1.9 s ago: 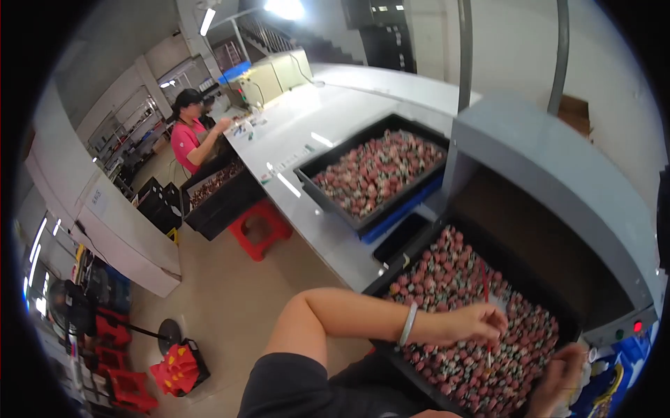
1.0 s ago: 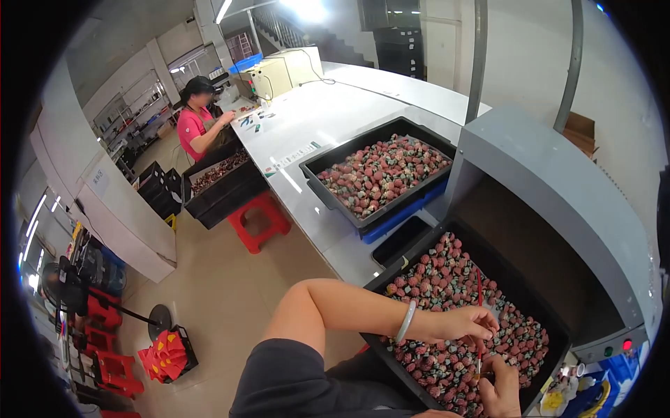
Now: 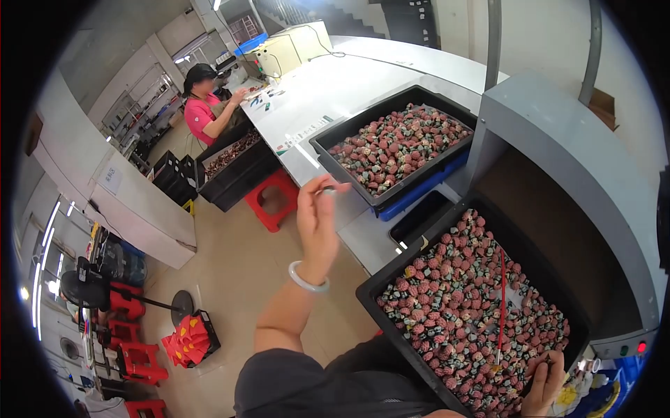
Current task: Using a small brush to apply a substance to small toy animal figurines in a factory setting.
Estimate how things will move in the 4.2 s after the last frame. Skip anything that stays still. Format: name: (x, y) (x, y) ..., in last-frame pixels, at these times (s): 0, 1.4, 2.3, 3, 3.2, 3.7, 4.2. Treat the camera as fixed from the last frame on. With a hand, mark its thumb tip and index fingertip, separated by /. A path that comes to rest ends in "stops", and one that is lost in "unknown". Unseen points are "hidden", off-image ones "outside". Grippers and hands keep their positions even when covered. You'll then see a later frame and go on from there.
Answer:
small pink-headed figurine: (329, 191) (326, 190) (325, 218) (334, 211) (346, 219) (517, 312) (516, 339)
left hand: (328, 197)/(332, 181) (320, 186)/(317, 183) (317, 208)/(316, 204) (327, 207)/(331, 203) (337, 218)/(341, 211) (512, 316)/(521, 303) (514, 328)/(518, 332)
right hand: (538, 362)/(537, 357) (527, 361)/(527, 353) (520, 369)/(523, 358) (525, 367)/(527, 355) (523, 367)/(524, 357) (521, 369)/(523, 363) (518, 352)/(530, 354)

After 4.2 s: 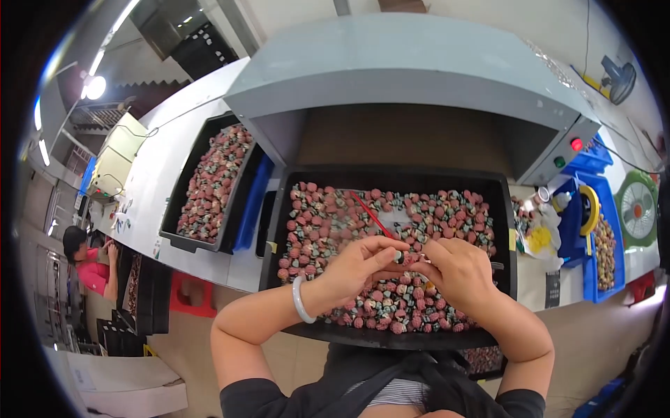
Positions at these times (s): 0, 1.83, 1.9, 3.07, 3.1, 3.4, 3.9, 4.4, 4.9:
red-handled paintbrush: (379, 224) (382, 220) (401, 197) (407, 228) stops
small dark metal tool: hidden (420, 263) (431, 259) (589, 221) (603, 229) (532, 267) (400, 286) (399, 267) (403, 261)
left hand: (393, 251)/(405, 249) (393, 276)/(392, 251) (394, 280)/(392, 252) (366, 235)/(369, 218) (357, 226)/(360, 210) (392, 253)/(393, 230) (256, 205)/(259, 196) (326, 201)/(326, 195) (332, 204)/(329, 200)
right hand: (419, 265)/(433, 257) (418, 271)/(422, 264) (428, 267)/(428, 262) (566, 235)/(567, 222) (584, 234)/(586, 224) (522, 271)/(521, 253) (386, 296)/(378, 273) (394, 277)/(391, 265) (394, 268)/(395, 259)

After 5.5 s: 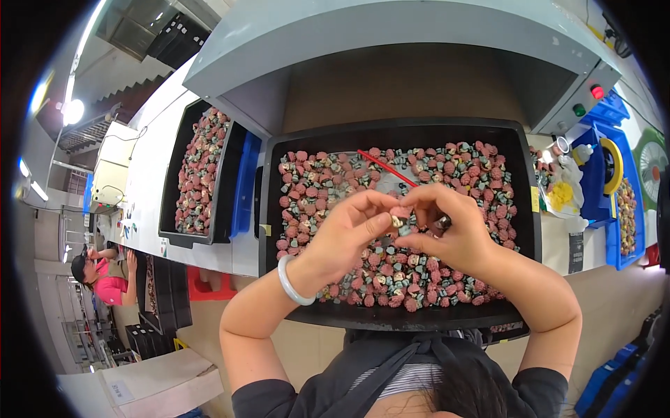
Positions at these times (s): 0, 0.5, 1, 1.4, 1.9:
red-handled paintbrush: (393, 171) (393, 171) (404, 181) (478, 191) (519, 219)
small pink-headed figurine: (399, 216) (402, 238) (389, 211) (392, 243) (395, 240)
small dark metal tool: (443, 223) (446, 244) (452, 199) (479, 230) (455, 244)
left hand: (387, 215)/(393, 206) (388, 234)/(393, 221) (390, 232)/(390, 194) (397, 263)/(394, 230) (399, 263)/(389, 233)
right hand: (400, 244)/(403, 202) (397, 265)/(401, 222) (441, 220)/(449, 196) (461, 230)/(457, 218) (436, 235)/(431, 230)

